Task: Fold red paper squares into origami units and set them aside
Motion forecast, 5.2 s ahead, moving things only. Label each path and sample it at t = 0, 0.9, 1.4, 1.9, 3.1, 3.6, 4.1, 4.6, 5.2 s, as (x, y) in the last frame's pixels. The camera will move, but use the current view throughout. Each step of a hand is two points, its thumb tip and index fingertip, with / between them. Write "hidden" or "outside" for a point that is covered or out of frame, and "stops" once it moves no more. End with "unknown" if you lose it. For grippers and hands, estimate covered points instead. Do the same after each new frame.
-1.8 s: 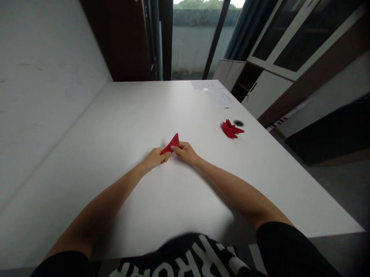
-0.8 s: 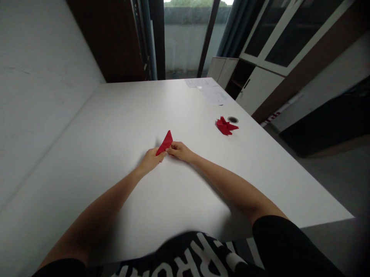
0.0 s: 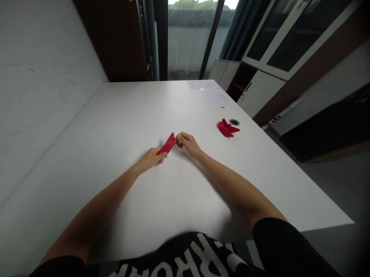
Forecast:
red origami paper: (168, 145) (165, 143) (172, 146) (171, 148) (172, 150) (172, 150) (172, 150) (200, 138) (227, 126)
left hand: (168, 153)/(166, 158) (156, 142)/(156, 145) (161, 145)/(164, 144) (161, 147)/(163, 145) (165, 147)/(165, 146) (166, 148)/(165, 148) (164, 149)/(165, 145) (165, 151)/(166, 146) (164, 151)/(166, 151)
right hand: (177, 136)/(176, 141) (177, 140)/(177, 144) (181, 148)/(178, 147) (181, 150)/(180, 150) (179, 147)/(183, 150) (178, 148)/(182, 152) (179, 150)/(183, 152) unknown

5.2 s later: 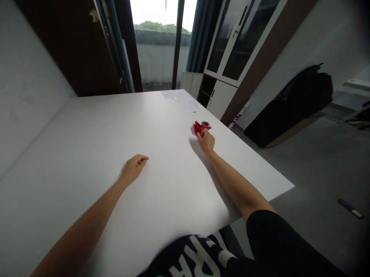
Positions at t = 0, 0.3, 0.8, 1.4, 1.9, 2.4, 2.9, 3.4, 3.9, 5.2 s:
red origami paper: (199, 129) (199, 129) (199, 129) (199, 129) (199, 129) (199, 129) (200, 128) (140, 150) (140, 156) (143, 153)
left hand: (146, 160)/(149, 160) (139, 159)/(141, 159) (140, 167)/(138, 154) unknown
right hand: (198, 135)/(200, 136) (168, 149)/(169, 150) (157, 164)/(152, 151) unknown

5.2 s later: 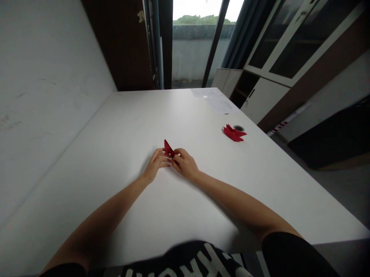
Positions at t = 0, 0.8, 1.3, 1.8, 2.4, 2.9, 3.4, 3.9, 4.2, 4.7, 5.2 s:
red origami paper: (169, 150) (164, 157) (164, 160) (166, 163) (160, 159) (165, 160) (166, 161) (167, 160) (165, 156) (164, 160) (174, 158)
left hand: (165, 153)/(167, 150) (164, 155)/(163, 150) (166, 158)/(166, 151) (166, 157)/(167, 154) (160, 153)/(162, 149) (164, 158)/(167, 152) (163, 160)/(167, 156) (161, 161)/(160, 161) (158, 156)/(157, 156) (159, 159)/(159, 160) (176, 172)/(175, 153)
right hand: (173, 161)/(173, 162) (172, 162)/(167, 155) (170, 170)/(165, 165) (171, 170)/(171, 168) (172, 159)/(171, 157) (171, 164)/(173, 162) (176, 161)/(174, 159) (177, 156)/(173, 156) (179, 154)/(175, 154) (174, 159)/(172, 159) (177, 157)/(175, 156)

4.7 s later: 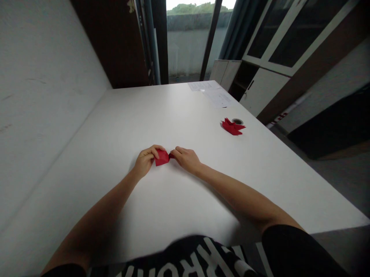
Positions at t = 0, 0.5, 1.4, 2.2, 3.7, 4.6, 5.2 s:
red origami paper: (162, 158) (173, 156) (165, 155) (171, 154) (172, 162) (170, 154) (174, 164)
left hand: (157, 157)/(157, 158) (175, 169)/(173, 150) (165, 162)/(168, 161) (166, 159)/(168, 158) (166, 160)/(168, 155) (163, 153)/(162, 158) (166, 159)/(165, 160)

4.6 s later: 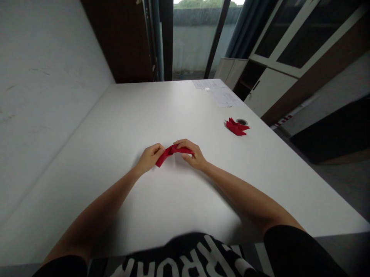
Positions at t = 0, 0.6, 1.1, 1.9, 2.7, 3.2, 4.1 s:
red origami paper: (172, 151) (176, 161) (177, 162) (174, 153) (174, 146) (179, 148) (174, 146)
left hand: (165, 149)/(164, 155) (168, 155)/(167, 157) (170, 157)/(168, 156) (164, 151)/(166, 149) (162, 151)/(165, 150) (164, 151)/(166, 150) (159, 144)/(157, 144)
right hand: (181, 153)/(177, 150) (173, 155)/(170, 154) (175, 152)/(174, 154) (173, 150)/(175, 144) (182, 148)/(182, 147) (186, 142)/(184, 143) (183, 142)/(178, 138)

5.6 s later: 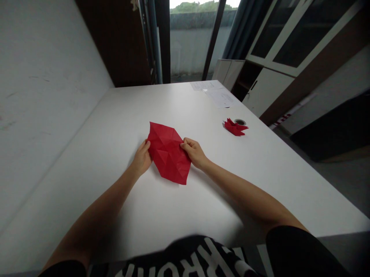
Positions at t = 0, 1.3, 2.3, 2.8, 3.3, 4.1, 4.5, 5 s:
red origami paper: (169, 153) (170, 159) (172, 154) (166, 151) (168, 151) (127, 150) (113, 149) (110, 147)
red folded paper unit: (234, 129) (234, 129) (234, 129) (234, 129) (234, 129) (234, 126) (224, 128) (171, 140)
left hand: (152, 142)/(155, 140) (155, 144)/(161, 143) (162, 151)/(160, 151) (154, 147)/(152, 137) (149, 145)/(149, 141) unknown
right hand: (180, 145)/(188, 149) (182, 147)/(186, 145) (186, 144)/(189, 145) (186, 148)/(185, 145) (188, 139)/(187, 137) (234, 131)/(238, 127) (223, 133)/(225, 132) (179, 145)/(178, 146)

